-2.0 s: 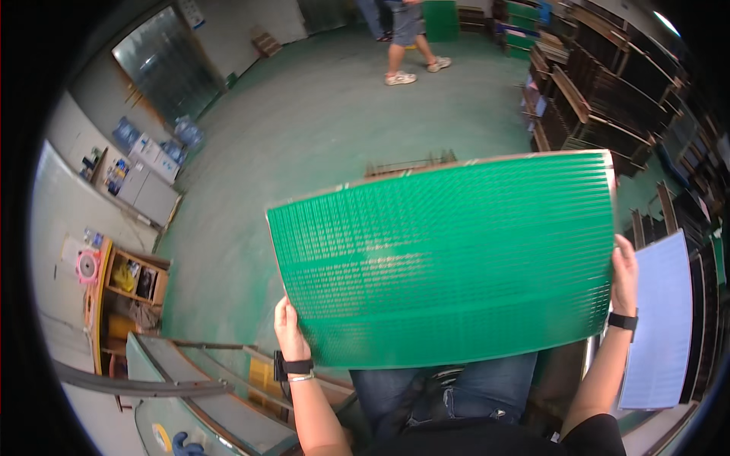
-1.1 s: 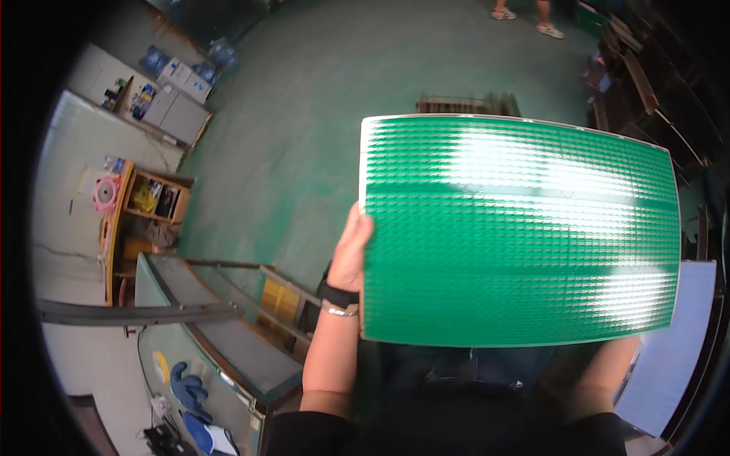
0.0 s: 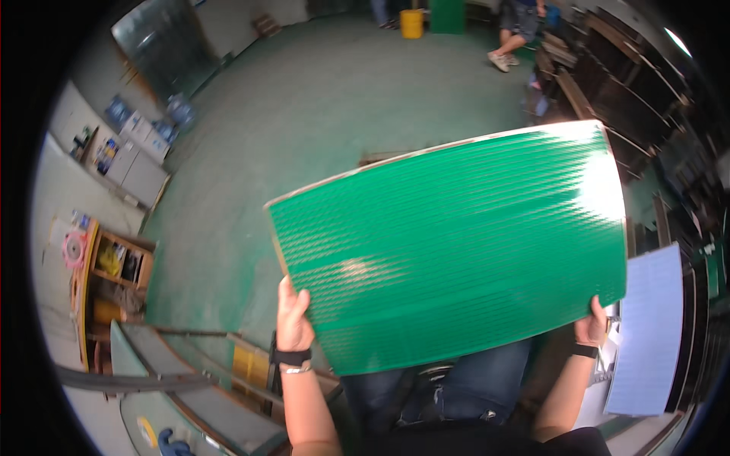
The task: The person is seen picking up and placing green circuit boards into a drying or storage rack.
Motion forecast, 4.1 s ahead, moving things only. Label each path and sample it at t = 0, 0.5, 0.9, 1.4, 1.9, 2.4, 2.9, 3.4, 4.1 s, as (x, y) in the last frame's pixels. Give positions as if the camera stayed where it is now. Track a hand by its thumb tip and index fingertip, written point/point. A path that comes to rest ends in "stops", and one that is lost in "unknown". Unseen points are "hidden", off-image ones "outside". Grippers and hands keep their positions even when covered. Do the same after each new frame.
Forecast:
green circuit board: (462, 251) (472, 246) (481, 250) (538, 184) (454, 211) (449, 212) (436, 218) (443, 221) hidden
green circuit board: hidden hidden hidden hidden hidden hidden hidden (418, 221) (442, 257)
left hand: (307, 292)/(298, 269) (292, 303)/(286, 285) (295, 298)/(302, 283) (439, 305)/(447, 301) (411, 274)/(417, 270) (423, 271)/(429, 263) (423, 277)/(422, 274) (428, 267)/(427, 267) (313, 287)/(335, 287)
right hand: (596, 297)/(596, 280) (579, 295)/(580, 269) (591, 283)/(589, 256) (571, 258)/(575, 240) (477, 253)/(482, 233) (473, 242)/(476, 222) (451, 240)/(455, 219) (468, 279)/(465, 259) (538, 259)/(526, 248)

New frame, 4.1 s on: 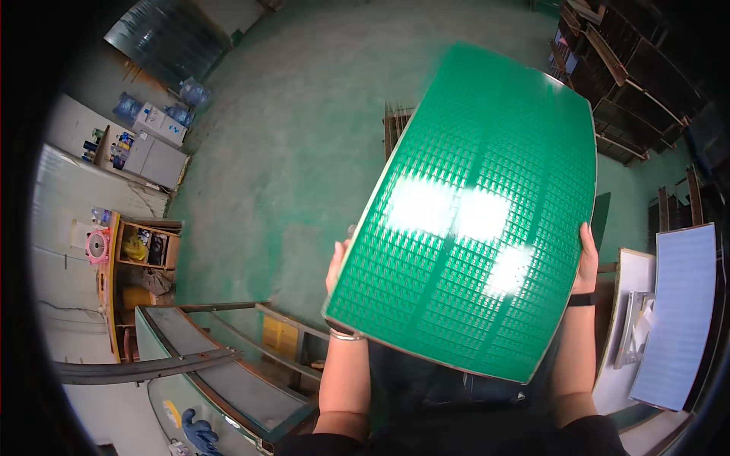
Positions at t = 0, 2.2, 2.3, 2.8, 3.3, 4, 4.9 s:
green circuit board: (479, 217) (498, 253) (494, 245) (496, 228) (507, 198) (524, 188) (533, 137)
left hand: (337, 251)/(361, 250) (320, 264)/(307, 236) (328, 261)/(319, 230) (369, 237)/(372, 212) (374, 250)/(369, 216) (326, 256)/(314, 236) (448, 257)/(451, 248)
right hand: (580, 224)/(567, 210) (656, 241)/(655, 225) (648, 248)/(646, 232) (640, 280)/(636, 265) (637, 279)/(632, 265) (620, 282)/(624, 257) (583, 221)/(593, 196)

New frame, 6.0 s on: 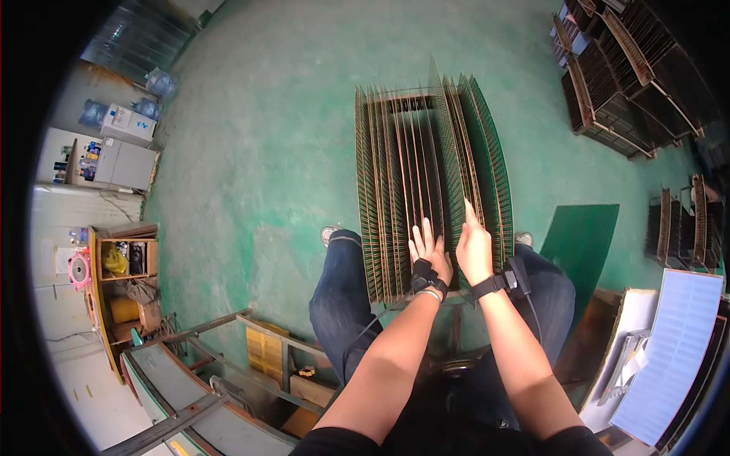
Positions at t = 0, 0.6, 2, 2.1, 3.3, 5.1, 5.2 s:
green circuit board: (454, 177) (461, 201) hidden hidden hidden hidden hidden
green circuit board: hidden (414, 206) (514, 267) (511, 255) (523, 296) (423, 238) (421, 259)
left hand: (445, 254)/(440, 233) (401, 281)/(402, 262) (306, 333)/(333, 296) (321, 333)/(344, 298) (286, 304)/(295, 295) (336, 325)/(345, 288) (316, 321)/(323, 289)
right hand: (467, 227)/(469, 198) (498, 271)/(496, 250) (606, 303)/(599, 271) (600, 306)/(595, 272) (664, 321)/(659, 282) (584, 316)/(577, 283) (626, 302)/(605, 273)

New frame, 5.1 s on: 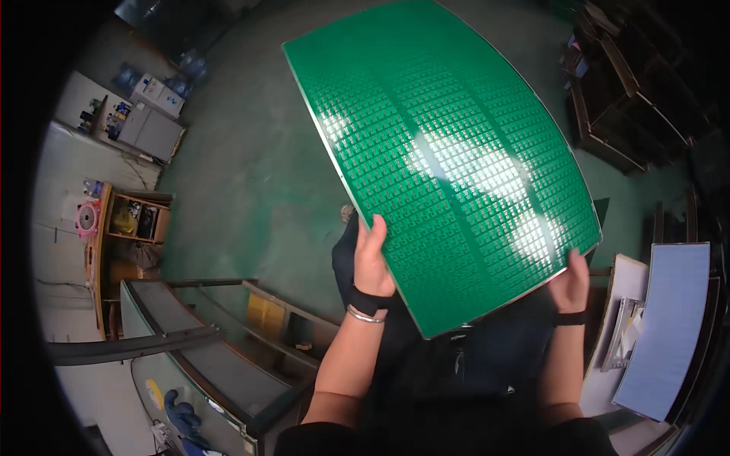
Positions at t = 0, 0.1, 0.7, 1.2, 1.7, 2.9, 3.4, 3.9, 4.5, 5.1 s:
green circuit board: (445, 160) (443, 173) (461, 201) (455, 168) (484, 125) (484, 144) (475, 161) (469, 162) (465, 166) hidden
left hand: (373, 216)/(382, 193) (353, 219)/(362, 197) (340, 224)/(357, 208) (360, 247)/(363, 219) (392, 275)/(395, 230) (364, 427)/(358, 417) (370, 434)/(367, 429) (371, 434)/(369, 434) (389, 258)/(392, 248) (387, 251)/(393, 246)
right hand: (575, 249)/(566, 226) (610, 235)/(588, 215) (587, 242)/(572, 225) (584, 251)/(572, 242) (577, 260)/(572, 243) (509, 198)/(517, 176) (494, 202)/(500, 180) (480, 181)/(483, 158) (447, 214)/(450, 197) (531, 175)/(530, 180)

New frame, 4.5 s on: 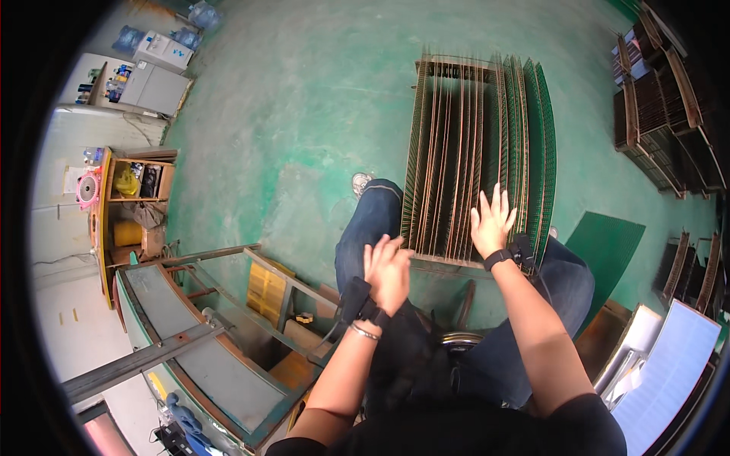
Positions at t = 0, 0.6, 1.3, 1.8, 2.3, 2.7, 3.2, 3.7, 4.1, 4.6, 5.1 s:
green circuit board: hidden (535, 168) (534, 212) (562, 238) (545, 246) (544, 251) (556, 245) (538, 274) (518, 334) (537, 260) (529, 223)
left hand: (405, 264)/(411, 253) (405, 254)/(412, 249) (417, 314)/(417, 280) (375, 302)/(387, 276) (349, 292)/(360, 271) (306, 267)/(321, 254) (298, 258)/(313, 246) (267, 260)/(275, 242) (307, 280)/(299, 261) (347, 275)/(357, 237) (347, 285)/(356, 231)
right hand: (479, 211)/(485, 193) (589, 209)/(585, 211) (644, 291)/(637, 265) (667, 336)/(668, 320) (655, 339)/(658, 323) (645, 353)/(661, 328) (636, 365)/(656, 331) (675, 346)/(672, 317) (687, 303)/(694, 287) (667, 296)/(667, 279) (658, 317)/(657, 297)

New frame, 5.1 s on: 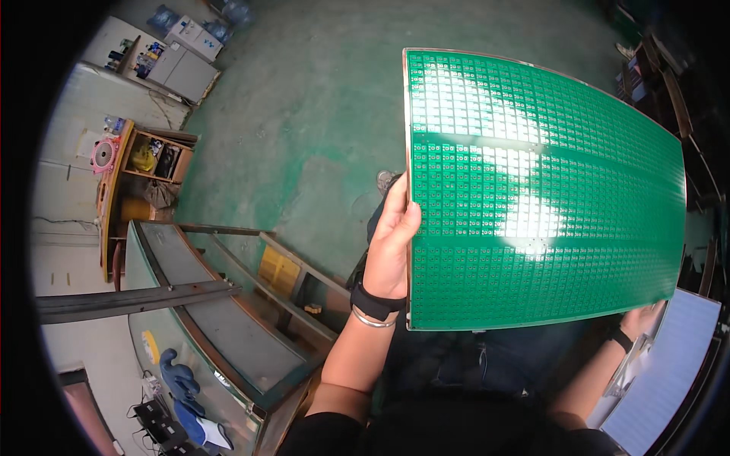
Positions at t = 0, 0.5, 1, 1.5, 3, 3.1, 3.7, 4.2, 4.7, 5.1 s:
green circuit board: (547, 194) (564, 195) (564, 192) (579, 193) (537, 151) (539, 150) (526, 144) (522, 157) hidden hidden
green circuit board: hidden hidden hidden hidden hidden hidden hidden (490, 150) (501, 167) (559, 181)
left hand: (417, 202)/(423, 166) (427, 231)/(428, 184) (392, 218)/(386, 181) (362, 215)/(352, 187) (486, 196)/(495, 188) (487, 196)/(496, 186) (481, 202)/(489, 187) (491, 204)/(490, 201) (395, 200)/(397, 205) (378, 213)/(414, 197)
right hand: (661, 299)/(659, 281) (656, 298)/(652, 282) (656, 305)/(655, 285) (642, 300)/(650, 273) (557, 197)/(565, 180) (556, 197)/(564, 180) (545, 170)/(552, 151) (524, 220)/(524, 199) (592, 212)/(577, 199) (633, 258)/(628, 239)

